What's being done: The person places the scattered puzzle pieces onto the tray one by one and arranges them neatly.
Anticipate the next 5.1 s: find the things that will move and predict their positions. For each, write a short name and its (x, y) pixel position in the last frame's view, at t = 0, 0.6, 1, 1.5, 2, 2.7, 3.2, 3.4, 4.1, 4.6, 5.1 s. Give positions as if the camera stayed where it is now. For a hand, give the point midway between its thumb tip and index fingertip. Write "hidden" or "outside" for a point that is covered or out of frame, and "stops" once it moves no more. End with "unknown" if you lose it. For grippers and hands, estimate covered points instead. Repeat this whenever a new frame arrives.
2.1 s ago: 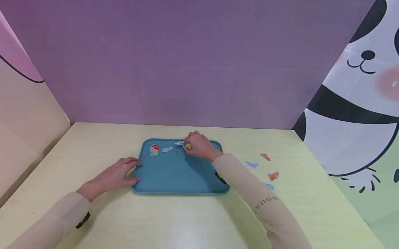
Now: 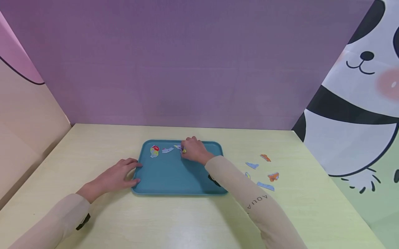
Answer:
right hand: (191, 151) (192, 147) (198, 147) (210, 147) (222, 149) (238, 154) (249, 158) (252, 159) (257, 164) stops

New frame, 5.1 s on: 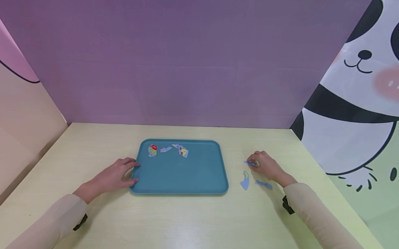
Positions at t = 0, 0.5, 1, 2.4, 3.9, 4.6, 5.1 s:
small triangular blue puzzle piece: (251, 163) (251, 163) (249, 161) (216, 152) (197, 149) stops
right hand: (256, 163) (256, 163) (254, 161) (224, 152) (205, 148) stops

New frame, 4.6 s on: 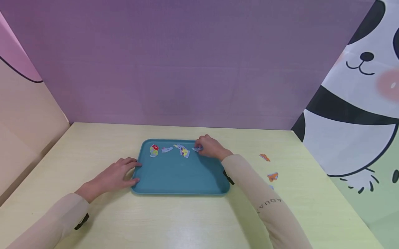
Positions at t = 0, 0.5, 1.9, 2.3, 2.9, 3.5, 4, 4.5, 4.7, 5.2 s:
right hand: (205, 149) (205, 149) (219, 151) (228, 156) (240, 163) (249, 168) (253, 173) (251, 179) stops

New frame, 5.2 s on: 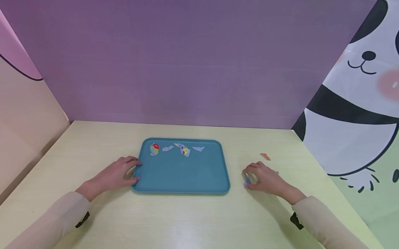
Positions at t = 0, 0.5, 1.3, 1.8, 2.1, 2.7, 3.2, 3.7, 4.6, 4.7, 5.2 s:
curved blue puzzle piece with yellow tip: (248, 181) (248, 179) (248, 176) (243, 169) (234, 163) (221, 153) (216, 149) (213, 147) stops
right hand: (251, 179) (251, 178) (250, 176) (245, 167) (237, 162) (224, 154) (220, 149) stops

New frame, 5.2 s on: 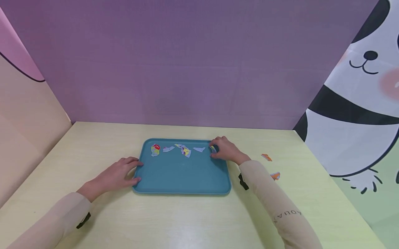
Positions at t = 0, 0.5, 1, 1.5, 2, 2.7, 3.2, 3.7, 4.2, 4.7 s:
right hand: (217, 150) (219, 150) (224, 152) (235, 157) (247, 163) (259, 171) (263, 177) (267, 181) stops

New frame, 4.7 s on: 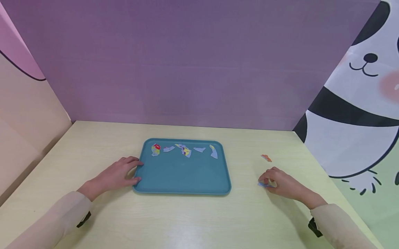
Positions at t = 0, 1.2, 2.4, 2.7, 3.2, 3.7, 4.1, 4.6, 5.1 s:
long blue puzzle piece: (266, 185) (262, 182) (238, 172) (228, 169) (209, 169) (196, 166) (185, 164) (171, 161) (160, 162)
right hand: (269, 182) (265, 179) (242, 170) (233, 168) (214, 167) (201, 164) (191, 163) (178, 160) (168, 161)

